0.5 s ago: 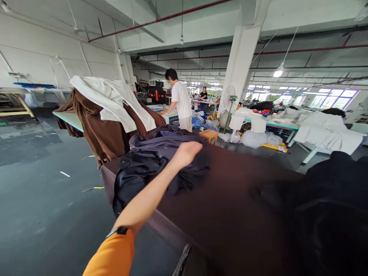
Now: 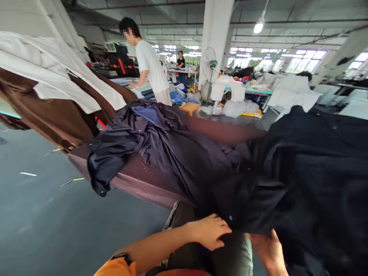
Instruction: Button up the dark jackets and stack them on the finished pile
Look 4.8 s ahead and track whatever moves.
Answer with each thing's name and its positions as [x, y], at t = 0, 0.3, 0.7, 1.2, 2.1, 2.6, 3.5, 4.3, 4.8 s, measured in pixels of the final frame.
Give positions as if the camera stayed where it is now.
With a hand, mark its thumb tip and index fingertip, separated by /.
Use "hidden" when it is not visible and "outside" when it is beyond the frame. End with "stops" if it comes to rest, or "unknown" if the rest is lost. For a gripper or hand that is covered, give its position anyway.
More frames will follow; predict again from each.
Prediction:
dark jacket with white print: [210, 172] [203, 164] [204, 165] [205, 168] [207, 170] [208, 172] [208, 173] [218, 193] [224, 206]
left hand: [224, 243]/[231, 234] [214, 205]/[217, 187] [221, 205]/[222, 206] [220, 234]/[220, 239] [225, 250]/[230, 249] [226, 255]/[235, 254] outside [193, 194]/[194, 190] [191, 172]/[191, 174]

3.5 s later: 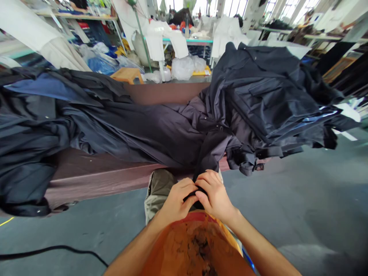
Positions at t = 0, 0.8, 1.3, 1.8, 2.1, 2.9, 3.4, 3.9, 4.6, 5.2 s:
dark jacket with white print: [170, 136] [179, 153] [184, 162] [189, 172] [187, 172] [196, 179] [197, 188] [199, 188] [202, 199] [200, 203]
left hand: [200, 195]/[200, 196] [149, 153]/[151, 150] [141, 135]/[144, 138] [157, 175]/[158, 171] [133, 170]/[129, 168] [171, 177]/[178, 155] [170, 215]/[173, 220] [176, 242]/[187, 246] [182, 255]/[181, 256] outside/[167, 270]

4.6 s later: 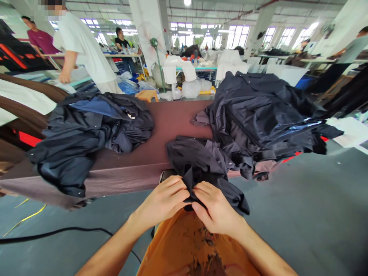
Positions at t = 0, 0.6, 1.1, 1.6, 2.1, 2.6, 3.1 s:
left hand: [188, 199]/[187, 201] [190, 209]/[179, 207] [192, 223]/[182, 212] [202, 210]/[192, 204] [199, 212]/[188, 204] [183, 201]/[186, 210] [195, 195]/[188, 200]
right hand: [194, 203]/[195, 208] [187, 213]/[185, 211] [192, 219]/[187, 219] [199, 206]/[196, 209] [195, 209]/[190, 205] [203, 204]/[194, 209] [202, 193]/[202, 203]

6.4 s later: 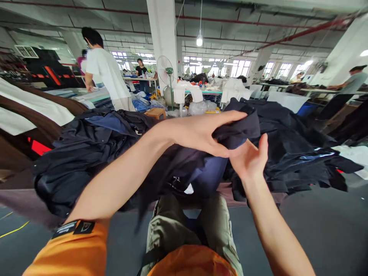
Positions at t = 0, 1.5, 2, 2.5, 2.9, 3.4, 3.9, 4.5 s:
dark jacket with white print: [187, 165] hidden [183, 244] [189, 241] [192, 239] stops

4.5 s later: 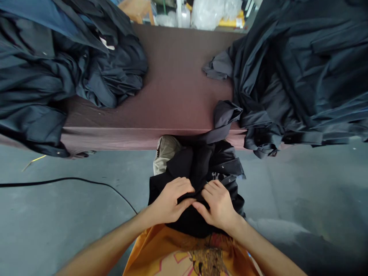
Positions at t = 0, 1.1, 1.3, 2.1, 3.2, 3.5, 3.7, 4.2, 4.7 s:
dark jacket with white print: [198, 188] [188, 209] [186, 205] [193, 202] [192, 202] [193, 203] [194, 203] [194, 197] [193, 196]
left hand: [196, 198]/[193, 198] [131, 205]/[131, 203] [139, 197]/[138, 197] [176, 186]/[183, 189] [186, 191]/[188, 194] [188, 200]/[190, 197] [189, 203]/[189, 198] [191, 201]/[185, 206] [191, 195]/[188, 200]
right hand: [195, 199]/[202, 201] [194, 201]/[191, 199] [175, 199]/[179, 205] [173, 229]/[181, 235] [191, 189]/[187, 198] [194, 189]/[190, 200] [195, 190]/[191, 203] [191, 197]/[191, 207] [195, 191]/[190, 202]

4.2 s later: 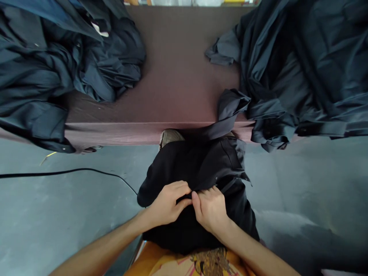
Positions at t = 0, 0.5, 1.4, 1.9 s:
dark jacket with white print: [197, 193] [196, 192] [183, 189] [193, 183]
left hand: [193, 198]/[188, 203] [194, 191]/[191, 196] [137, 174]/[134, 175] [173, 159]/[176, 162]
right hand: [194, 193]/[194, 202] [198, 187]/[194, 197] [223, 171]/[223, 169] [239, 166]/[239, 163]

